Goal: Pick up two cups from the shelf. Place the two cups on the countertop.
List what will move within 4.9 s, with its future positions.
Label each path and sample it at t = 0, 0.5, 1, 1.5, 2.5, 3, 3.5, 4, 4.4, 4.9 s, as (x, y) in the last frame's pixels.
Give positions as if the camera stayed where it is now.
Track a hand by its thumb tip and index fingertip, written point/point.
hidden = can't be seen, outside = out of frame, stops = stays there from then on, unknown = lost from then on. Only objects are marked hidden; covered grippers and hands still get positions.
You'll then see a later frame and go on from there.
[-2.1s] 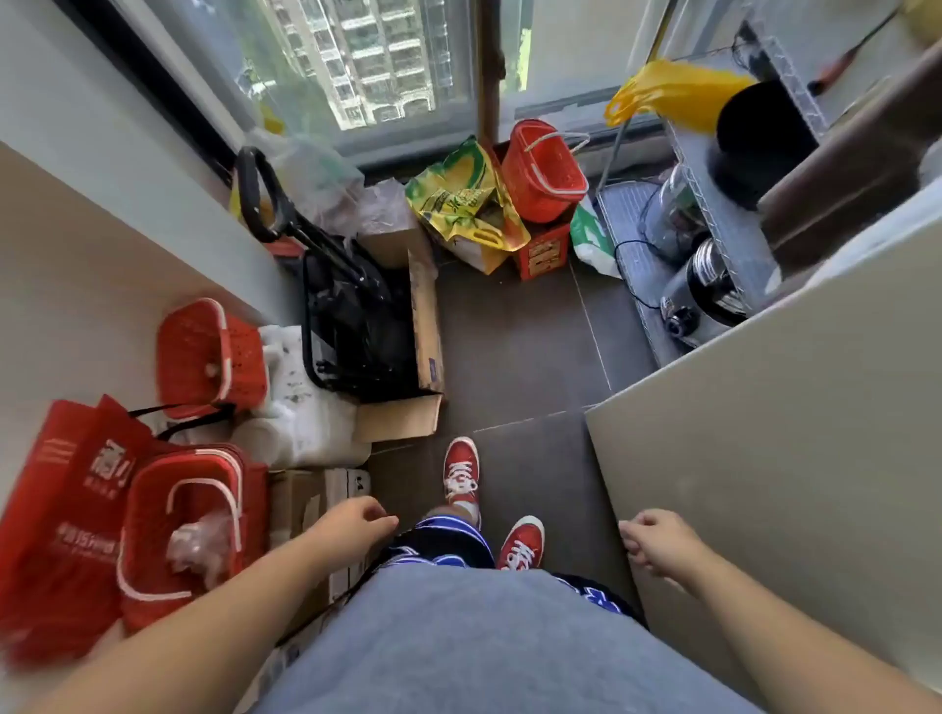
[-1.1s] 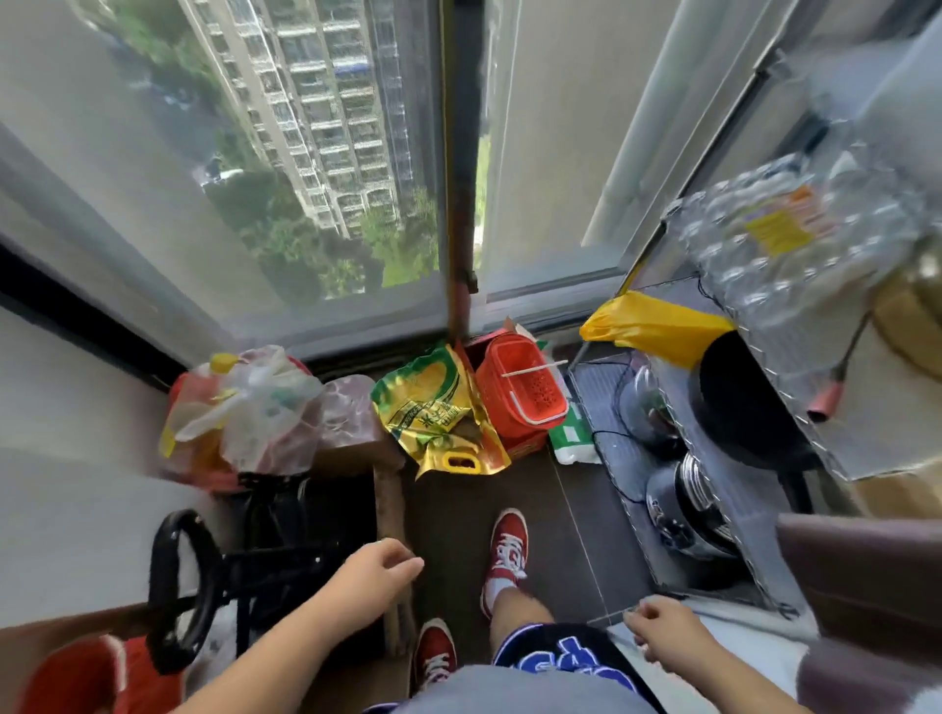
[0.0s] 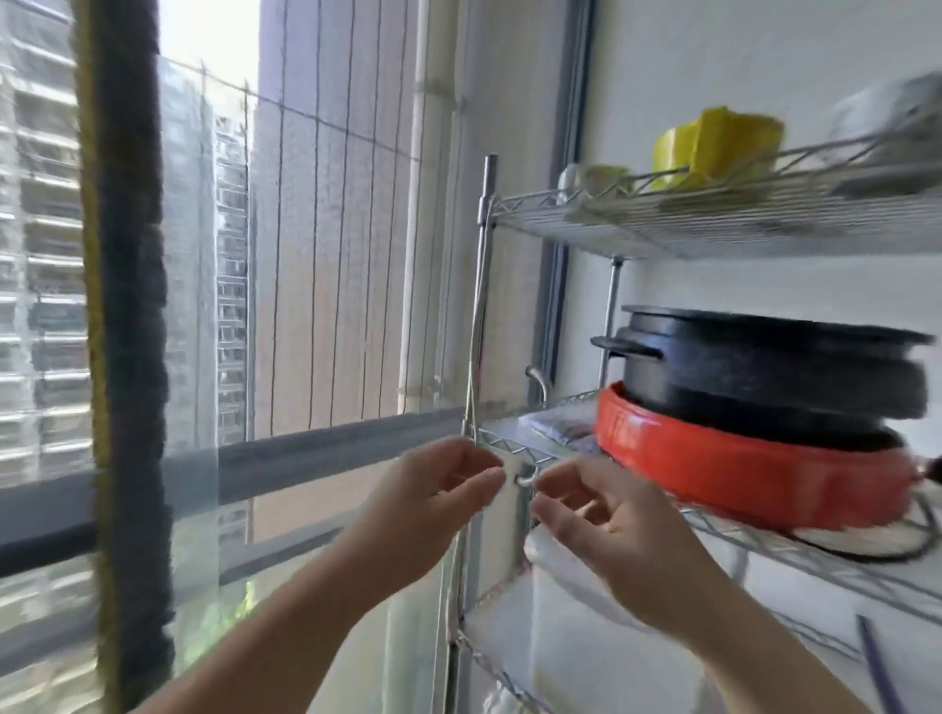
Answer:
small white mug with round emblem: (595, 193) (595, 193) (595, 193) (604, 189) (513, 217) (548, 598) outside hidden hidden hidden
yellow cartoon mug: (717, 153) (717, 153) (717, 153) (691, 152) (623, 161) (708, 693) outside hidden hidden hidden
left hand: (503, 477)/(505, 471) (584, 211)/(583, 222) (574, 189)/(565, 198) (582, 182)/(590, 193) (466, 216)/(460, 230) (497, 560)/(475, 587) outside unknown
right hand: (532, 503)/(533, 498) (658, 188)/(675, 209) (685, 147)/(720, 150) (702, 139)/(699, 150) (708, 145)/(692, 195) outside outside unknown

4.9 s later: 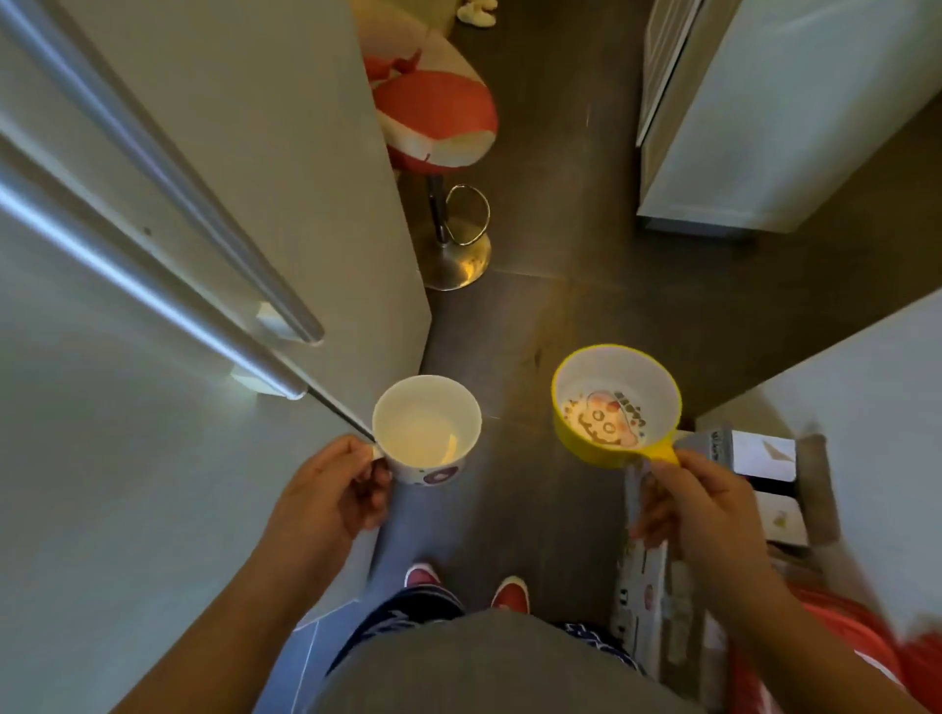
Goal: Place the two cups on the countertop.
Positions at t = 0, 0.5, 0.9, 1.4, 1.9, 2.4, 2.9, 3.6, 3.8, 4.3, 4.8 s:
small white mug with round emblem: (427, 428) (523, 218) (674, 122) (754, 40) outside outside outside outside outside outside outside
yellow cartoon mug: (615, 405) (673, 228) (789, 205) (869, 95) outside outside outside outside outside outside outside
left hand: (369, 450)/(367, 482) (479, 229)/(493, 231) (632, 122)/(652, 116) (716, 36)/(734, 27) outside outside outside outside outside outside outside
right hand: (656, 458)/(636, 476) (700, 261)/(680, 274) (808, 232)/(782, 244) (877, 123)/(865, 121) outside outside outside outside outside outside outside

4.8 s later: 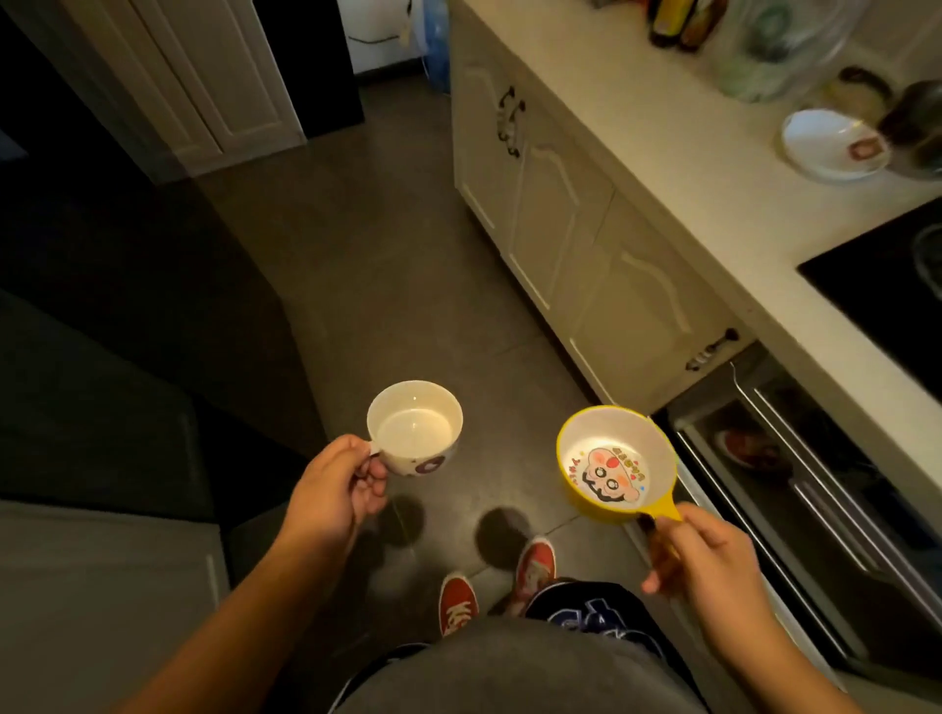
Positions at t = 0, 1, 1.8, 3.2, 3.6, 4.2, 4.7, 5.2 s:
small white mug with round emblem: (415, 427) (351, 153) (429, 9) outside stops
yellow cartoon mug: (617, 462) (463, 138) (521, 67) outside outside (579, 0) (588, 15) (588, 12)
left hand: (363, 442)/(379, 467) (318, 164)/(332, 168) (401, 12)/(404, 8) outside outside (513, 9)/(526, 2) stops
right hand: (659, 520)/(653, 547) (490, 143)/(487, 152) (530, 72)/(522, 76) outside outside (569, 3)/outside (568, 19)/(557, 26) (569, 14)/(563, 18)

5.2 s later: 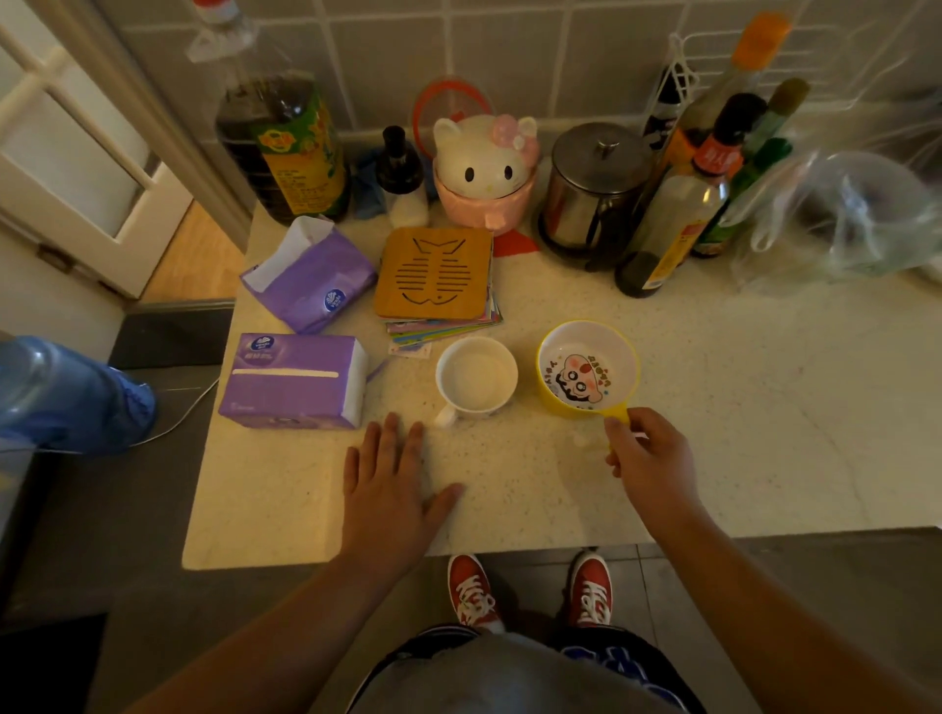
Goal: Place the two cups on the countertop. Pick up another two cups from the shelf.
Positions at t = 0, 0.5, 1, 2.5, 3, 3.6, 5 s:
left hand: (458, 480)/(416, 422) (527, 594)/(518, 588) (639, 689)/(619, 690) outside outside outside outside
right hand: (610, 418)/(604, 429) (680, 568)/(672, 577) outside outside outside outside unknown

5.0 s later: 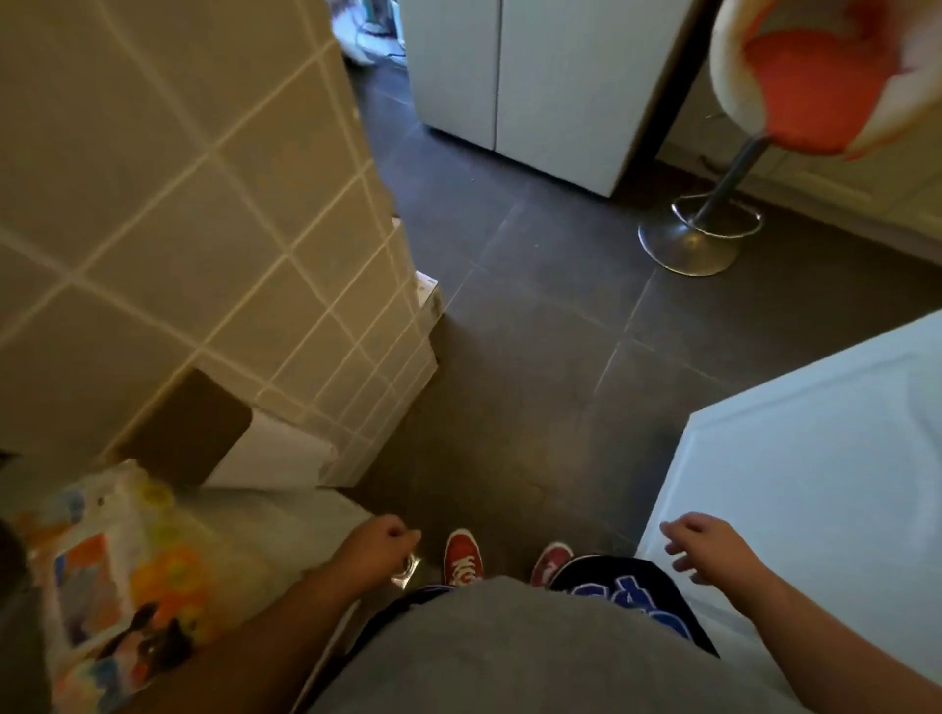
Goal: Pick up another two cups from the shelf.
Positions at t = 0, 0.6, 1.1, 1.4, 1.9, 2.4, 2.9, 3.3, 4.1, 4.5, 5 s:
left hand: (415, 539)/(408, 555) (519, 316)/(514, 323) (468, 243)/(463, 254) (479, 149)/(476, 162) (438, 84)/(437, 91) (364, 94)/(367, 97) (292, 6)/(294, 17) outside outside outside outside
right hand: (664, 528)/(668, 546) (716, 356)/(725, 366) (631, 184)/(638, 188) (641, 131)/(650, 142) (584, 71)/(594, 65) (444, 6)/(453, 3) outside outside outside outside outside

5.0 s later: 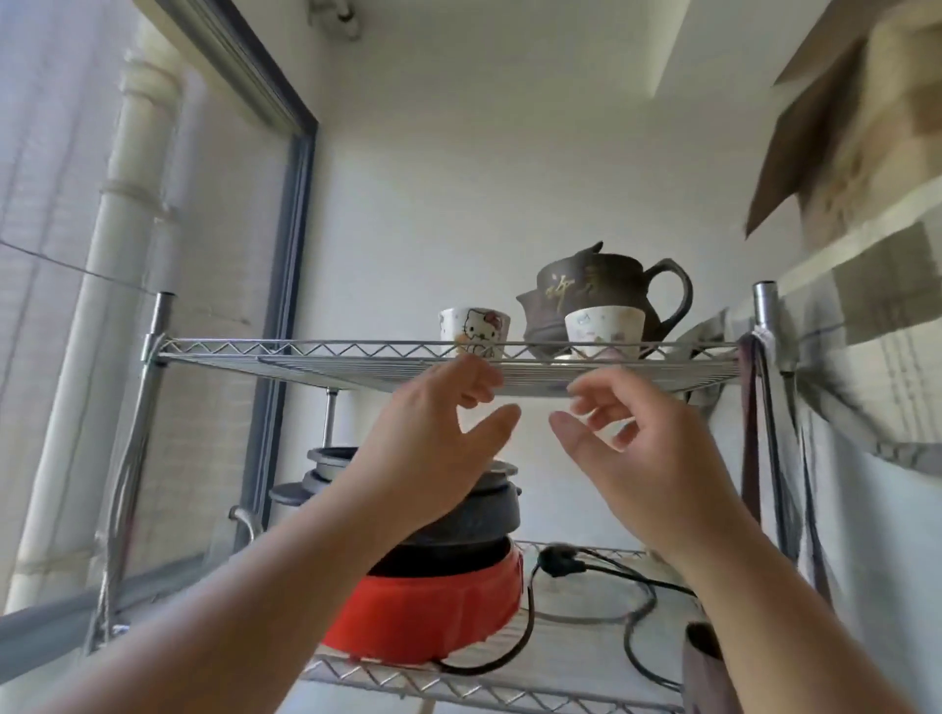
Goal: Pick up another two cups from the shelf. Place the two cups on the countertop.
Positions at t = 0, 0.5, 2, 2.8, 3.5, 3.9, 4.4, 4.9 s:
white handleless Hello Kitty cup: (474, 333) (474, 333) (452, 493) outside hidden hidden hidden hidden
white handleless cup with pastel print: (605, 333) (605, 333) (667, 508) hidden hidden hidden hidden hidden
left hand: (515, 410)/(506, 387) (525, 328)/(452, 299) (485, 510)/(481, 435) outside unknown
right hand: (557, 422)/(563, 395) (581, 310)/(637, 301) (624, 554)/(658, 460) unknown

